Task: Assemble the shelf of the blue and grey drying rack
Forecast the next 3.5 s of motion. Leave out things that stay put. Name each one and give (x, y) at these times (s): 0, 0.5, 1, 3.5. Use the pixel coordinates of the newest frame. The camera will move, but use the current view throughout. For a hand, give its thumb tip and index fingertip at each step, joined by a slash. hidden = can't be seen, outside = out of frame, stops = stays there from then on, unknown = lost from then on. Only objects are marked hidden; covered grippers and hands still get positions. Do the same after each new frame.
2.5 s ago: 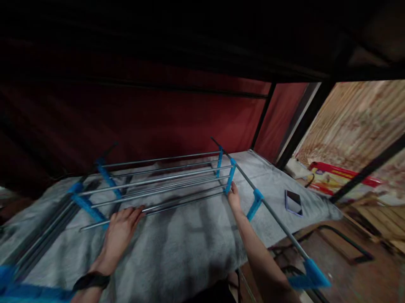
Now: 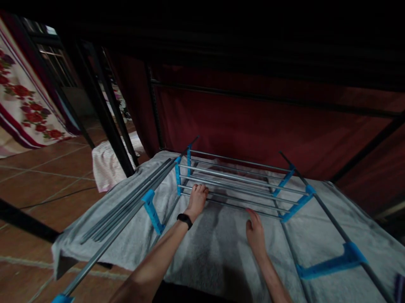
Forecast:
right hand: (248, 223)/(244, 210) (196, 193)/(188, 188) (185, 190)/(182, 189) (174, 190)/(181, 187)

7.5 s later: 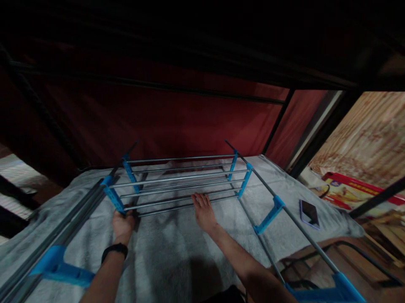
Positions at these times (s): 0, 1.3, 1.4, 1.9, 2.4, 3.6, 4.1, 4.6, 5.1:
blue and grey drying rack frame: (185, 183) (191, 182) stops
right hand: (197, 210)/(192, 197) (175, 194)/(174, 193) (173, 195)/(173, 193) (140, 200)/(138, 200) (139, 201)/(137, 201) stops

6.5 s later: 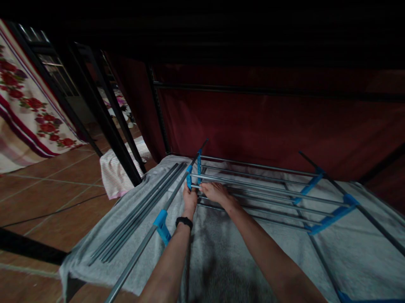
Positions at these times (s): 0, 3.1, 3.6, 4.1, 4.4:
blue and grey drying rack frame: (253, 189) (246, 185) (247, 185) (246, 187) (241, 184)
right hand: (201, 189)/(199, 189) (330, 218)/(344, 206) (326, 217)/(342, 205) (325, 244)/(330, 231) (314, 252)/(316, 240)

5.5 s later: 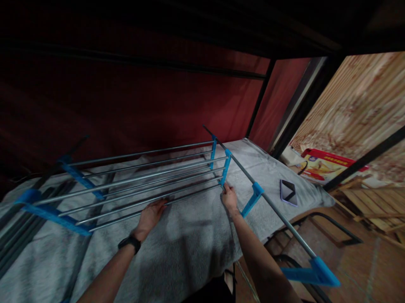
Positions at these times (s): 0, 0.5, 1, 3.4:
blue and grey drying rack frame: (155, 178) (155, 177) (155, 178) (171, 180)

